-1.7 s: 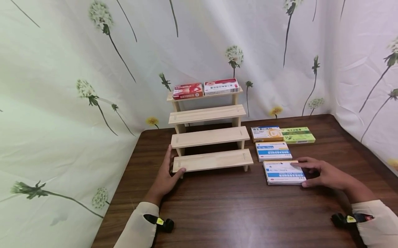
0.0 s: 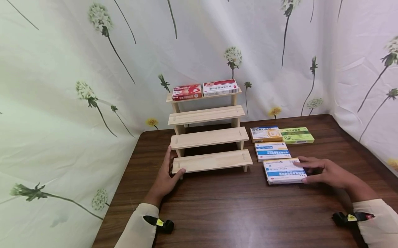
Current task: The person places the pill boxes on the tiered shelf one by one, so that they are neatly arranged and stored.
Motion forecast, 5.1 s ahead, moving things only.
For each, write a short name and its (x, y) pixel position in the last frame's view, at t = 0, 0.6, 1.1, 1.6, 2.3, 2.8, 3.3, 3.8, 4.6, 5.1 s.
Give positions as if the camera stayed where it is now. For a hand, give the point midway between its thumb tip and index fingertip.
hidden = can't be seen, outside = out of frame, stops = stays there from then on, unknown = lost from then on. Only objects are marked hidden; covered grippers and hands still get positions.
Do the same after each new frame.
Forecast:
white and blue pill box: (285, 172) (286, 169) (287, 165) (287, 153) (281, 135) (277, 126) (266, 118) (249, 114) (225, 112) (213, 114)
right hand: (290, 172) (291, 170) (293, 165) (292, 154) (287, 136) (283, 127) (271, 118) (253, 113) (231, 110) (217, 111)

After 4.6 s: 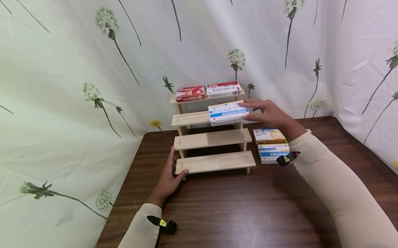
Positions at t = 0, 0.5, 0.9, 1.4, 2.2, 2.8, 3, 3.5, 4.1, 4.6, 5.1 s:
white and blue pill box: (228, 114) (216, 116) (207, 117) (199, 115) (192, 116) stops
right hand: (234, 112) (221, 112) (211, 113) (203, 111) (193, 113) (192, 114) (193, 115) (193, 115) (195, 115) (206, 116) (217, 115)

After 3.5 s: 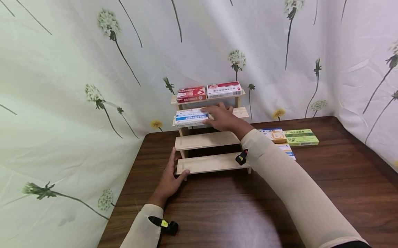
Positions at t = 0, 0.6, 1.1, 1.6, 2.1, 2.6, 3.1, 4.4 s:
right hand: (194, 116) (196, 115) (206, 116) (218, 115) (232, 115) (244, 117) (257, 122) (275, 149)

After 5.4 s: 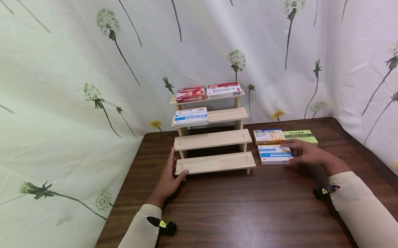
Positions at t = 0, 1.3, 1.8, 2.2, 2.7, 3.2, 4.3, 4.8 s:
white and blue pill box: (275, 154) (277, 154) (277, 155) (277, 155) (277, 154) (277, 152) (281, 138) (280, 131)
right hand: (274, 154) (274, 158) (275, 158) (276, 158) (277, 156) (277, 154) (280, 140) (280, 134)

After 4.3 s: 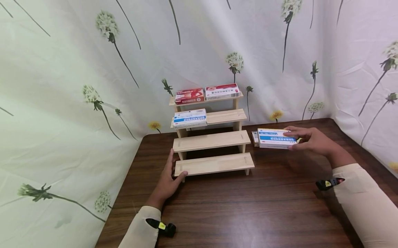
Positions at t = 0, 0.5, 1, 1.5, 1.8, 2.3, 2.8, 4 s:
white and blue pill box: (277, 138) (277, 132) (277, 121) (272, 116) (267, 114) (257, 112) (248, 112) (230, 115)
right hand: (278, 141) (278, 135) (277, 124) (272, 117) (267, 115) (257, 113) (249, 112) (231, 115)

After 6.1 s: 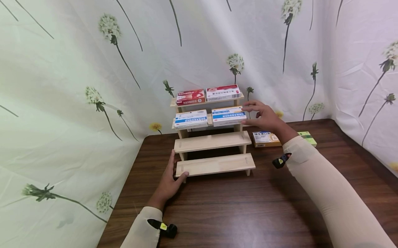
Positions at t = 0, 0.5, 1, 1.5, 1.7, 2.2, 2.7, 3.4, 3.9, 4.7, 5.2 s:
right hand: (233, 116) (242, 117) (255, 119) (265, 123) (269, 124) (281, 128) (288, 132) (293, 135) (294, 138) stops

